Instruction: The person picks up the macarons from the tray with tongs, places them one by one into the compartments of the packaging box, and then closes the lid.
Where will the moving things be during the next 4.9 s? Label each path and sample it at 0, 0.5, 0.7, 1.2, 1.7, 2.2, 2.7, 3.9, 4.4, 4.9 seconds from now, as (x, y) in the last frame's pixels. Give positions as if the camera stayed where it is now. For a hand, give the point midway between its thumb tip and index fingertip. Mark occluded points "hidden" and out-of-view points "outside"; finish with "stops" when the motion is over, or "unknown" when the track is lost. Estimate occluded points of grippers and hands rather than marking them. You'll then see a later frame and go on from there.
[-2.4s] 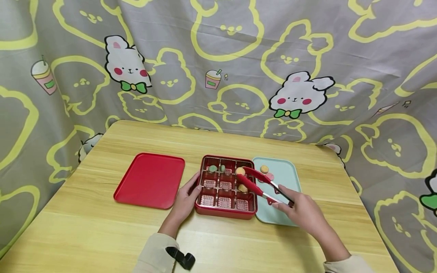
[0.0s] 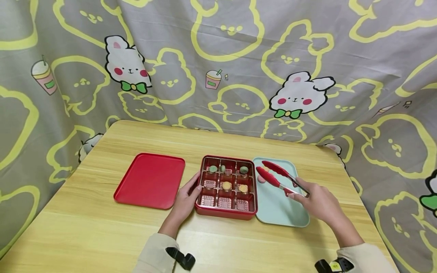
red-tipped metal tongs: (285, 182) (289, 180) (289, 180) (287, 180) (287, 180) (287, 177) (283, 174) (252, 181) (243, 187) (238, 190)
yellow macaron: (266, 169) (266, 169) (266, 169) (265, 167) (265, 167) (265, 164) (259, 159) (228, 169) (216, 176) (208, 184)
right hand: (294, 188) (297, 186) (297, 186) (294, 186) (295, 186) (295, 184) (291, 181) (262, 185) (251, 190) (248, 194)

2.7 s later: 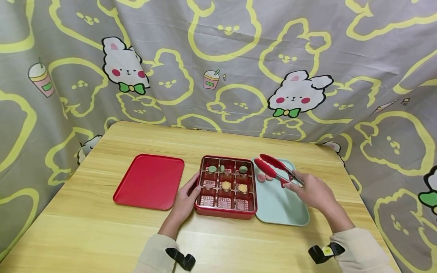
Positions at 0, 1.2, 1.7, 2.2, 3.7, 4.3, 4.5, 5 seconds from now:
red-tipped metal tongs: (282, 173) (251, 181) (242, 186) (237, 190) (265, 187) (284, 187) (288, 186) (292, 190)
yellow macaron: (258, 159) (227, 169) (215, 176) (208, 184) stops
right hand: (290, 180) (261, 184) (251, 190) (247, 193) (273, 190) (292, 192) (296, 193) (301, 196)

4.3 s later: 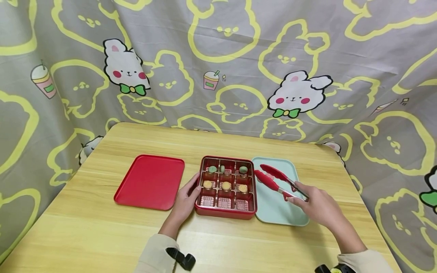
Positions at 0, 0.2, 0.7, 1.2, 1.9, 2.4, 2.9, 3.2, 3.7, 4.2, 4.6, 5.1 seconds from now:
red-tipped metal tongs: (284, 187) (288, 186) (292, 190) (291, 190) (292, 192) (291, 199) (282, 211) (281, 213) (282, 212) (286, 204) (286, 200) (283, 197)
pink macaron: (270, 176) (270, 176) (270, 176) (269, 176) (268, 176) (265, 180) (253, 193) (250, 196) (242, 204) stops
right hand: (292, 192) (296, 193) (301, 196) (300, 197) (303, 200) (303, 208) (293, 219) (291, 222) (293, 220) (297, 213) (296, 208) (292, 204)

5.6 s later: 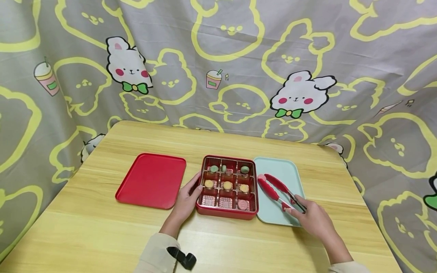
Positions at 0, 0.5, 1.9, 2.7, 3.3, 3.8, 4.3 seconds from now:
red-tipped metal tongs: (283, 196) (286, 195) (263, 209) (264, 210) (289, 197) (310, 194) (326, 197)
pink macaron: (262, 177) (263, 176) (234, 191) (224, 201) stops
right hand: (293, 203) (295, 203) (273, 215) (273, 216) (297, 205) (317, 203) (332, 205)

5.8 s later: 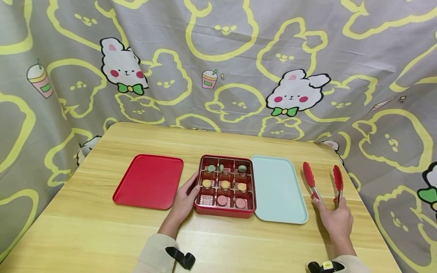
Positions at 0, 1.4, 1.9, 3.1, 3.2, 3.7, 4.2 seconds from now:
red square box lid: (150, 181) (150, 181) (153, 180) (149, 174) (148, 172) (150, 158) hidden
left hand: (199, 179) (122, 171) (126, 179) (115, 171) (113, 170) (112, 157) unknown
right hand: (330, 202) (180, 198) (162, 204) (165, 188) (164, 186) (174, 166) unknown

